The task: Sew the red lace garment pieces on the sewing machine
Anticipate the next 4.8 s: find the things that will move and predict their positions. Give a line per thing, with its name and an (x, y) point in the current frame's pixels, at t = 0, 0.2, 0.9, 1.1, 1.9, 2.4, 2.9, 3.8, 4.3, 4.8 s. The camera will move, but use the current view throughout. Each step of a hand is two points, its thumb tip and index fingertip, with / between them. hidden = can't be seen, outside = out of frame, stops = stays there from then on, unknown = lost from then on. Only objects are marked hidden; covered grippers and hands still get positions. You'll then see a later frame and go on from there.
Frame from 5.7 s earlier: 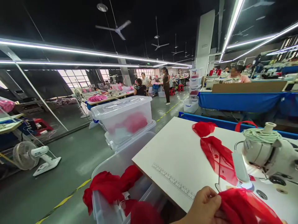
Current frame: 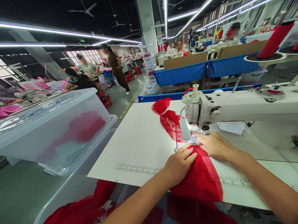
red lace garment piece: (201, 175) (201, 175) (201, 176) (201, 175) (203, 178) (196, 171) (204, 170) stops
red-handled thread snips: (201, 143) (203, 144) (227, 145) (234, 146) stops
left hand: (191, 160)/(197, 154) (190, 159)/(197, 154) (188, 158)/(192, 162) (188, 158)/(191, 163) (189, 155)/(191, 160) (180, 142)/(182, 142) (192, 149)/(188, 152) (189, 148)/(189, 145) (185, 146)/(189, 144) (188, 147)/(191, 140)

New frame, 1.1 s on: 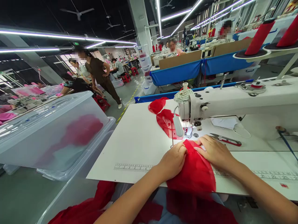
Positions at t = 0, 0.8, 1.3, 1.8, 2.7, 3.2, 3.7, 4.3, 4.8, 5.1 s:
red lace garment piece: (196, 169) (198, 171) (191, 166) (198, 164) (198, 162) stops
left hand: (183, 153)/(186, 158) (184, 151)/(186, 156) (175, 139)/(177, 139) (187, 144)/(184, 148) (185, 144)/(184, 141) (181, 142)/(185, 141) (183, 143)/(186, 136) (192, 153)/(187, 136) (192, 152)/(182, 150) (195, 156)/(188, 143)
right hand: (198, 145)/(200, 148) (199, 143)/(195, 142) (192, 148)/(185, 147) (197, 145)/(185, 145) (200, 143)/(188, 141) (200, 142)/(187, 139) (201, 141)/(187, 137) (199, 139)/(189, 139) (197, 142)/(190, 144) (199, 143)/(191, 146)

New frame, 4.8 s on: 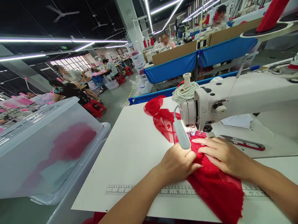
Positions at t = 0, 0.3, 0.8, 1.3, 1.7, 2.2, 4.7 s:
red lace garment piece: (213, 179) (214, 178) (215, 179) (215, 175) (213, 173) (212, 172) (206, 165)
left hand: (204, 168)/(189, 162) (210, 175)/(196, 152) (210, 183)/(196, 152) (206, 176)/(194, 147) (207, 178)/(193, 151) (209, 177)/(195, 152) (196, 179)/(198, 180)
right hand: (207, 152)/(198, 154) (210, 153)/(201, 157) (213, 151)/(201, 156) (215, 150)/(200, 152) (212, 150)/(196, 149) (211, 152)/(200, 157) (214, 152)/(194, 145)

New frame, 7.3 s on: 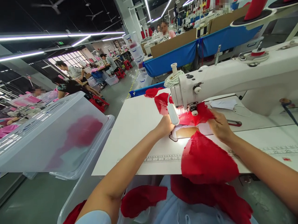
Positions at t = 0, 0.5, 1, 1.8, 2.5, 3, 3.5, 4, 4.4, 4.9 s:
red lace garment piece: (201, 144) (202, 144) (202, 147) (192, 138) (193, 139) (193, 138) stops
left hand: (179, 124)/(169, 123) (177, 124)/(172, 123) (177, 127)/(176, 129) (180, 129)/(182, 131) (180, 132)/(185, 128) (178, 131)/(184, 128) (180, 128)/(182, 128) (179, 129)/(183, 128) (180, 130)/(185, 127) (178, 130)/(184, 125)

